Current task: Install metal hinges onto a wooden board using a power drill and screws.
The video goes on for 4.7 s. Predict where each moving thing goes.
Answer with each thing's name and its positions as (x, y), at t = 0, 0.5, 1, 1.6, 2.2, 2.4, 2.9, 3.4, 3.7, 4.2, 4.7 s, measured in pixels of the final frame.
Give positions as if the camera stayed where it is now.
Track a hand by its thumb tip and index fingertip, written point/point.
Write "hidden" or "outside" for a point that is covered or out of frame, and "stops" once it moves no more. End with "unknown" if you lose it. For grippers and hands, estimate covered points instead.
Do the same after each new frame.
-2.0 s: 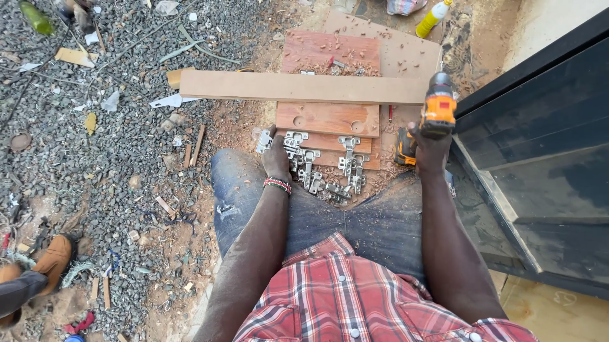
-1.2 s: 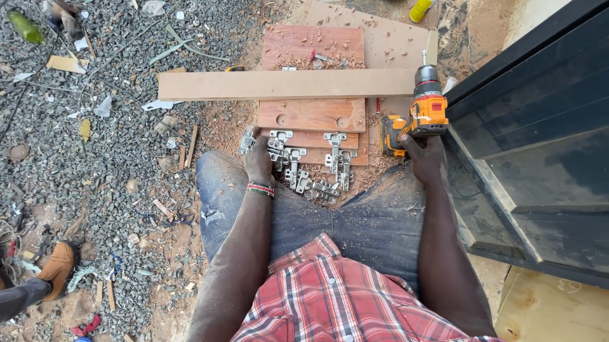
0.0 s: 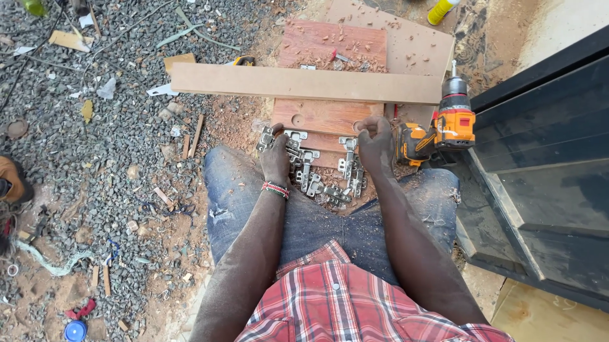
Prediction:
long beige MDF strip: (306, 84) (306, 84) (306, 84) (306, 84) (302, 82) (300, 77) (287, 114) (293, 115) (291, 111) (294, 94) (301, 86)
metal cabinet hinge: (266, 140) (266, 134) (269, 132) (242, 113) (250, 115) (251, 114) (236, 131) (237, 128) (235, 126) (259, 121) (278, 120)
left hand: (280, 144)/(287, 137) (284, 143)/(289, 136) (281, 135)/(287, 130) (249, 105)/(258, 112) (252, 99)/(255, 92) (251, 100)/(253, 91) (232, 120)/(239, 117) (226, 113)/(238, 114) (224, 110)/(243, 117) (266, 120)/(267, 118) (286, 129)/(267, 106)
right hand: (363, 131)/(365, 122) (353, 124)/(358, 118) (358, 138)/(363, 135) (370, 132)/(373, 127) (332, 102)/(337, 63) (342, 103)/(347, 63) (335, 135)/(336, 101) (331, 136)/(336, 102) (329, 135)/(337, 102) (327, 121)/(339, 88) (334, 114)/(348, 78)

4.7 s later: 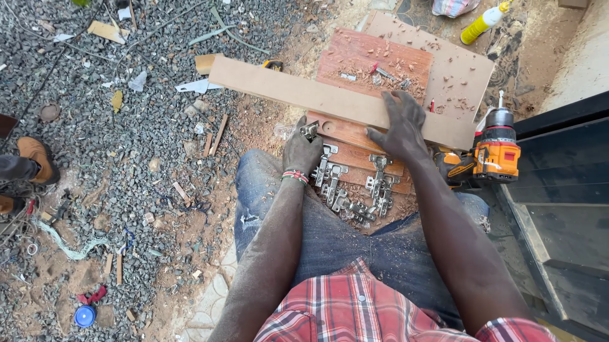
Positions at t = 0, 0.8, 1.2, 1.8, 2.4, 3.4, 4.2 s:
long beige MDF strip: (341, 102) (352, 125) stops
metal cabinet hinge: (309, 130) (311, 140) (313, 147) (313, 155) (345, 171) (400, 165) (398, 167)
metal cabinet hinge: (356, 211) (356, 211) (356, 211) (356, 211) hidden hidden (366, 185)
left hand: (316, 140)/(300, 116) (316, 144)/(308, 150) (316, 147)/(308, 141) (316, 158)/(304, 158) (356, 165)/(342, 173) (358, 215)/(356, 206) (366, 187)/(353, 188)
right hand: (368, 131)/(386, 96) (389, 157)/(390, 150) (392, 168)/(391, 153) (390, 175)/(392, 155) (340, 201)/(360, 165) (398, 167)/(388, 175) (402, 165)/(397, 194)

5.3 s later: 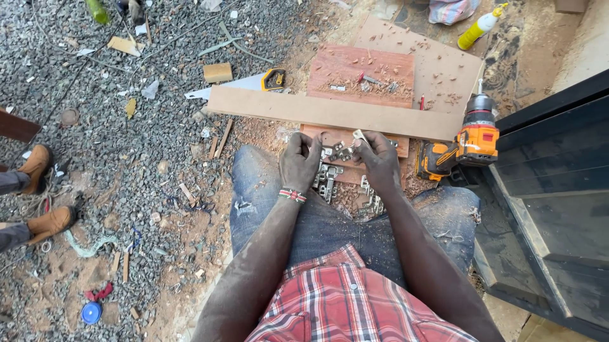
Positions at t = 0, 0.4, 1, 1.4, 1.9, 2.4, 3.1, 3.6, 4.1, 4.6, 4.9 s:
metal cabinet hinge: (339, 151) (323, 147) (322, 144) (323, 143) (323, 146) (323, 145) (332, 145) stops
left hand: (323, 139)/(312, 148) (330, 151)/(314, 167) (329, 149)/(309, 168) (319, 151)/(306, 172) (318, 139)/(298, 133) (322, 136)/(296, 133) (328, 137)/(305, 134) (321, 184)/(330, 145) (317, 177)/(333, 141) (330, 182)/(333, 140) (333, 182)/(333, 139)
right hand: (356, 140)/(353, 137) (333, 141)/(335, 129) (333, 151)/(326, 139) (331, 156)/(327, 136) (389, 161)/(399, 148) (376, 163)/(386, 147) (387, 166)/(395, 148) (380, 171)/(395, 146) stops

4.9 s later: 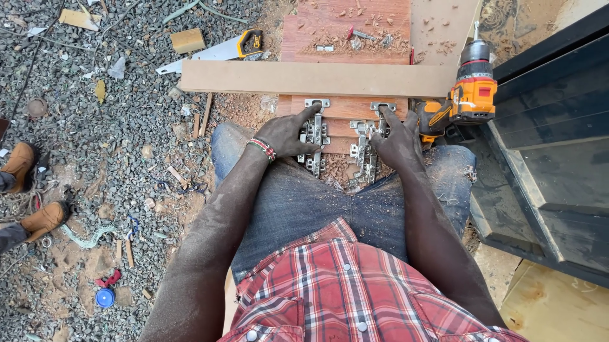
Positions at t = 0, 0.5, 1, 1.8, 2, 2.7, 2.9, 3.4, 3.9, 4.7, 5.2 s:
left hand: (320, 151)/(317, 104) (309, 113)/(290, 108) (311, 116)/(294, 105) (333, 125)/(320, 106) (331, 126)/(320, 106) (331, 124)/(321, 104) (332, 123)/(320, 104) (331, 122)/(321, 107) (337, 79)/(336, 70) (351, 54)/(362, 48) (358, 56)/(366, 52)
right hand: (375, 137)/(387, 106) (374, 136)/(387, 106) (373, 138)/(389, 108) (356, 128)/(376, 78) (346, 127)/(355, 65) (342, 125)/(354, 70) (342, 124)/(357, 71) (341, 124)/(356, 73) (343, 124)/(356, 75) (373, 137)/(389, 114) (439, 101)/(455, 89)

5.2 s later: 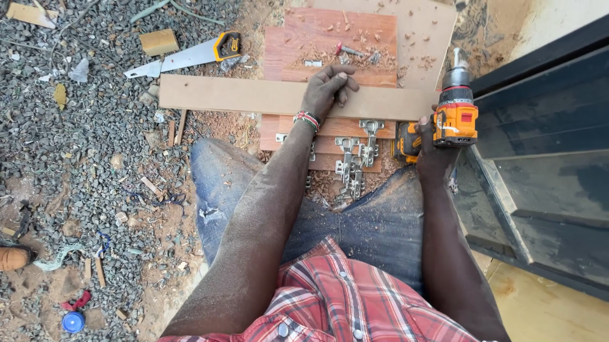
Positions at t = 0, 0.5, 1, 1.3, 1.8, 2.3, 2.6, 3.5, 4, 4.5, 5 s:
orange cordless drill: (451, 122) (406, 106) (391, 106) (392, 105) (391, 106) (438, 111) (443, 129) (430, 121) (427, 115) (419, 121) (423, 122)
small screw: hidden hidden (343, 83) (345, 83) (344, 85) (377, 95) (386, 128) (379, 128) (380, 130) (381, 131) hidden
left hand: (343, 74)/(350, 70) (340, 76)/(346, 73) (339, 78)/(347, 76) (339, 78)/(347, 76) (341, 79)/(349, 78) (358, 85)/(359, 83) (359, 88)/(363, 90) (359, 90)/(362, 89) (360, 91)/(362, 91) (361, 93)/(363, 92) (358, 89)/(361, 89)
right hand: (422, 124)/(437, 112) (386, 128)/(397, 122) (374, 126)/(383, 117) (377, 127)/(386, 122) (375, 129)/(384, 120) (419, 134)/(426, 139) (431, 156)/(445, 164) (421, 152)/(440, 159) (433, 147)/(446, 146) (427, 151)/(437, 137) (417, 153)/(436, 162)

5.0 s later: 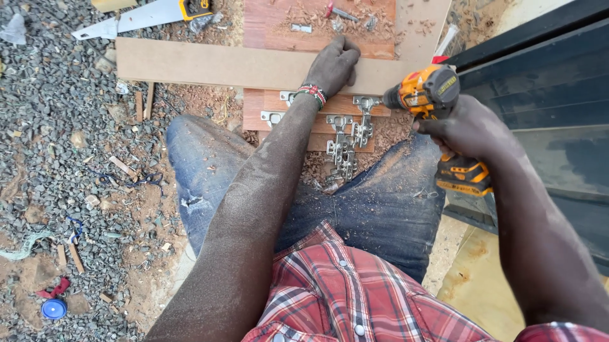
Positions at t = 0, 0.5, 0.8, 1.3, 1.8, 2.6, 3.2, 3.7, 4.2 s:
orange cordless drill: (430, 95) (435, 85) (422, 80) (419, 82) (421, 84) (427, 93) (415, 92) (406, 86) (399, 87)
small screw: hidden hidden (344, 49) (352, 47) (351, 55) (360, 99) (355, 100) (357, 100) hidden
left hand: (352, 53)/(355, 54) (340, 48)/(350, 39) (342, 39)/(353, 46) (346, 32)/(349, 64) (349, 34)/(347, 69) (356, 46)/(357, 58) (355, 48)/(357, 61) (356, 51)/(358, 65) (358, 52)/(359, 63)
right hand: (417, 128)/(436, 138) (405, 106)/(408, 101) (394, 99)/(393, 98) (392, 99)/(389, 96) (392, 102)/(390, 99) (406, 123)/(418, 132) (397, 123)/(417, 136) (404, 120)/(423, 122) (404, 119)/(419, 113)

